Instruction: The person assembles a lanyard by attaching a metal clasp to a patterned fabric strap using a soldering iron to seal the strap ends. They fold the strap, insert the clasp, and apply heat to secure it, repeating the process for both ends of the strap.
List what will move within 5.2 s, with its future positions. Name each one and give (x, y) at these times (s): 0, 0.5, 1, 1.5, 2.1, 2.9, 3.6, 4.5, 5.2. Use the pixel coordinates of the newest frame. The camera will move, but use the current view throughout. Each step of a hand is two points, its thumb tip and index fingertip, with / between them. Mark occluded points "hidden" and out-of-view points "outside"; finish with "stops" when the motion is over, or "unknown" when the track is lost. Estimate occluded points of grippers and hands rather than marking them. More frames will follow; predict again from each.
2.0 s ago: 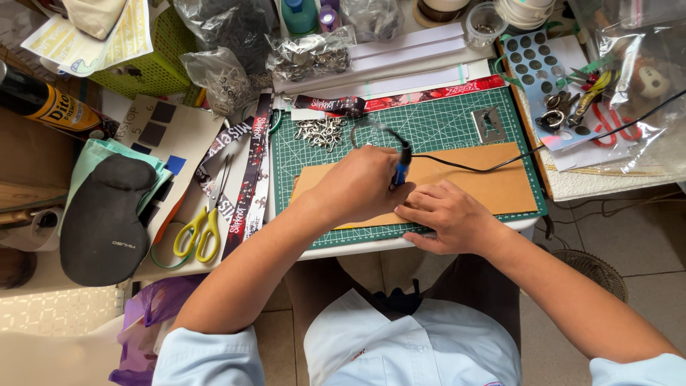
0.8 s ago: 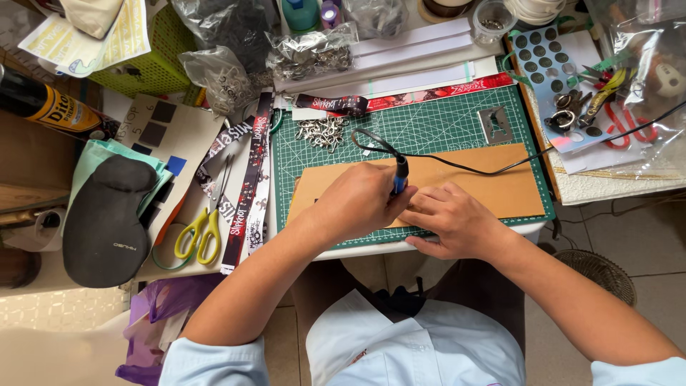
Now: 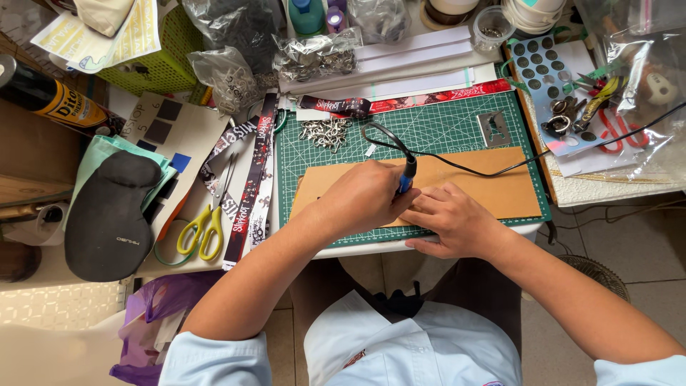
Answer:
blue and black soldering iron: (405, 180) (403, 181) (382, 163) (431, 79) (463, 82) stops
short printed lanyard strap with metal clasp: hidden hidden (374, 206) (380, 205) (325, 204) (382, 202) (389, 199) (394, 179) (380, 194)
left hand: (415, 192)/(398, 190) (413, 196)/(399, 195) (400, 174)/(385, 179) (438, 59)/(431, 90) (483, 62)/(461, 103) (377, 224)/(394, 207) (392, 195)/(396, 189) (390, 207)/(384, 204) (383, 172)/(379, 155)
right hand: (408, 244)/(402, 218) (408, 244)/(402, 216) (407, 244)/(399, 213) (407, 243)/(399, 212) (407, 243)/(400, 214) (411, 244)/(401, 213) (407, 207)/(406, 193) (415, 175)/(420, 160) (415, 210)/(412, 194)

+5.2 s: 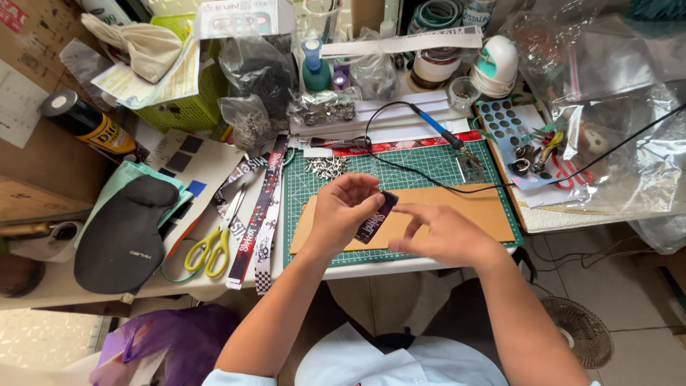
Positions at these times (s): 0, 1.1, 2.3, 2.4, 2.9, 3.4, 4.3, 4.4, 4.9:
blue and black soldering iron: (441, 130) (441, 130) (441, 130) (441, 130) (441, 130) (439, 137) (471, 159) (468, 161) (455, 147)
short printed lanyard strap with metal clasp: (376, 218) (414, 225) (439, 235) (440, 231) (478, 236) (520, 237) (498, 209) (491, 215) (533, 217)
left hand: (379, 199)/(376, 184) (415, 209)/(419, 202) (442, 209)/(445, 204) (443, 207)/(447, 204) (452, 127)/(440, 143) (452, 144)/(452, 140) (505, 197)/(479, 175) (504, 195)/(477, 175) (477, 166)/(487, 141)
right hand: (406, 237)/(403, 224) (443, 272)/(449, 244) (459, 214)/(450, 208) (459, 212)/(450, 209) (498, 214)/(490, 211) (545, 222)/(537, 217) (520, 216)/(518, 205) (517, 217)/(515, 207) (569, 205)/(566, 193)

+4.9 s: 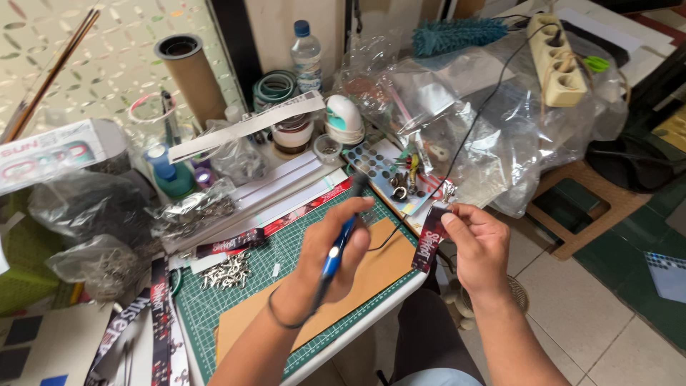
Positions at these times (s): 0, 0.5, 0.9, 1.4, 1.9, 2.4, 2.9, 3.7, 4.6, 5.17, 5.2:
blue and black soldering iron: (343, 236) (382, 276) (385, 279) (387, 274) (348, 265) (328, 189) stops
short printed lanyard strap with metal clasp: (430, 238) (438, 239) (437, 241) (422, 240) (426, 234) (442, 274) (422, 276) (382, 283) (367, 301) (376, 299) (378, 299)
left hand: (369, 229)/(366, 203) (391, 267)/(393, 245) (399, 270)/(399, 250) (399, 266)/(399, 252) (366, 253)/(362, 243) (322, 176)/(318, 192) (370, 216)/(374, 221) (367, 283)/(363, 271) (356, 284)/(368, 275) (377, 280)/(362, 266) (378, 280)/(363, 267)
right hand: (449, 217)/(443, 208) (459, 216)/(458, 206) (458, 219)/(457, 211) (437, 224)/(434, 216) (436, 216)/(433, 211) (457, 249)/(451, 241) (430, 256)/(424, 250) (389, 260)/(384, 252) (384, 279)/(377, 271) (392, 277)/(384, 271) (392, 276)/(384, 270)

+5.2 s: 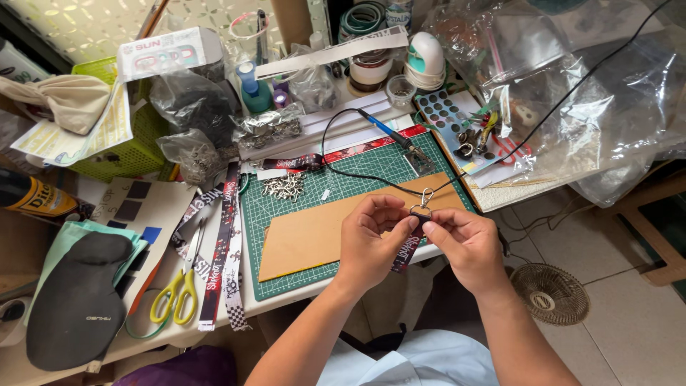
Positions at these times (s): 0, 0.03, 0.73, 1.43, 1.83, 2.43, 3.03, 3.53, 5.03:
blue and black soldering iron: (391, 134) (391, 134) (392, 134) (396, 240) (400, 240) (409, 256) (359, 136) (384, 138) (382, 138)
short printed lanyard strap with metal clasp: (409, 241) (411, 242) (454, 248) (466, 223) (466, 225) (470, 224) (466, 239) (475, 245) (376, 253)
left hand: (414, 223)/(403, 207) (415, 223)/(404, 208) (397, 123)/(389, 140) (404, 244)/(404, 229) (409, 245)/(407, 232) (418, 256)/(417, 240) (351, 118)/(352, 143) (387, 115)/(378, 146) (372, 240)/(357, 213)
right hand: (431, 226)/(425, 220) (432, 226)/(426, 219) (472, 233)/(468, 228) (487, 212)/(487, 204) (487, 214)/(487, 207) (484, 212)/(489, 210) (492, 223)/(489, 215) (496, 232)/(492, 225) (384, 237)/(382, 231)

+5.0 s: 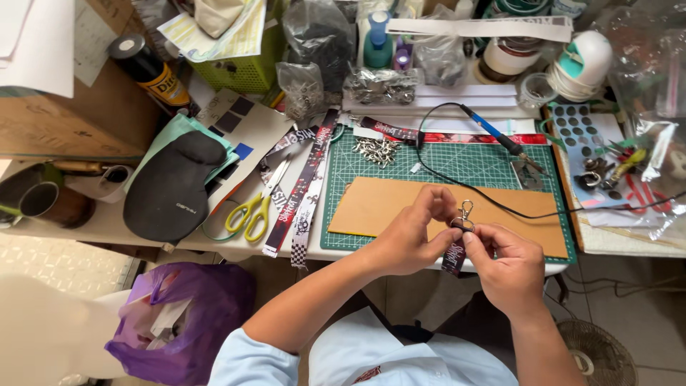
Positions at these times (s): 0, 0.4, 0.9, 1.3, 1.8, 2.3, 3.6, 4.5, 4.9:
blue and black soldering iron: (496, 134) (496, 134) (496, 134) (496, 134) (496, 134) (496, 134) (496, 134) (537, 214) (662, 285)
short printed lanyard strap with metal clasp: (456, 249) (431, 225) (354, 147) (376, 125) (404, 96) (446, 168) hidden (391, 137) (391, 137)
left hand: (458, 234)/(454, 203) (424, 227)/(434, 174) (352, 124)/(370, 96) (376, 125)/(380, 125) (400, 82)/(400, 80) (443, 148)/(440, 153) (413, 128)/(420, 122) (533, 236)/(532, 217) (499, 170)/(497, 157)
right hand: (467, 236)/(466, 230) (434, 228)/(435, 222) (402, 208)/(406, 187) (411, 240)/(413, 230) (432, 220)/(431, 209) (444, 177)/(448, 157) (525, 293)/(523, 287) (538, 220)/(531, 209) (674, 293)/(656, 275)

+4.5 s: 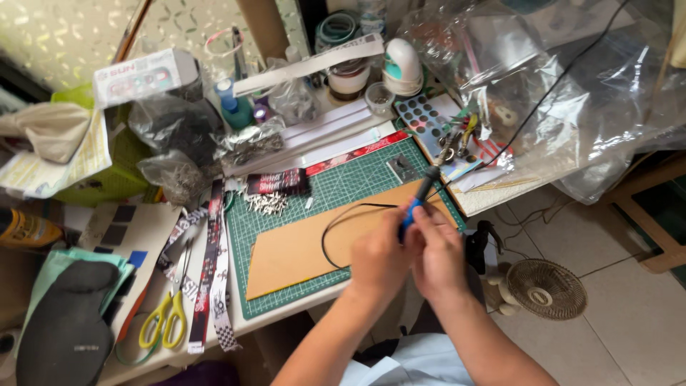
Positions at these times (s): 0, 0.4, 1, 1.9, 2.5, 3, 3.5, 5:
blue and black soldering iron: (418, 202) (527, 220) (577, 247) (678, 316) (467, 273) (459, 272) (458, 274) (463, 281)
small metal soldering iron stand: (402, 168) (402, 168) (392, 170) (344, 170) (365, 170) (432, 225) (426, 225) (434, 242)
left hand: (417, 225)/(409, 209) (386, 171)/(380, 161) (394, 182)/(395, 180) (347, 180)/(331, 172) (358, 183)/(349, 175) (420, 234)/(424, 241) (417, 232)/(420, 236) (426, 248)/(425, 253)
right hand: (419, 208)/(411, 201) (535, 224)/(520, 214) (588, 266)/(563, 256) (643, 304)/(623, 281) (467, 290)/(462, 281) (461, 285)/(447, 279) (462, 287)/(448, 282) (475, 285)/(456, 295)

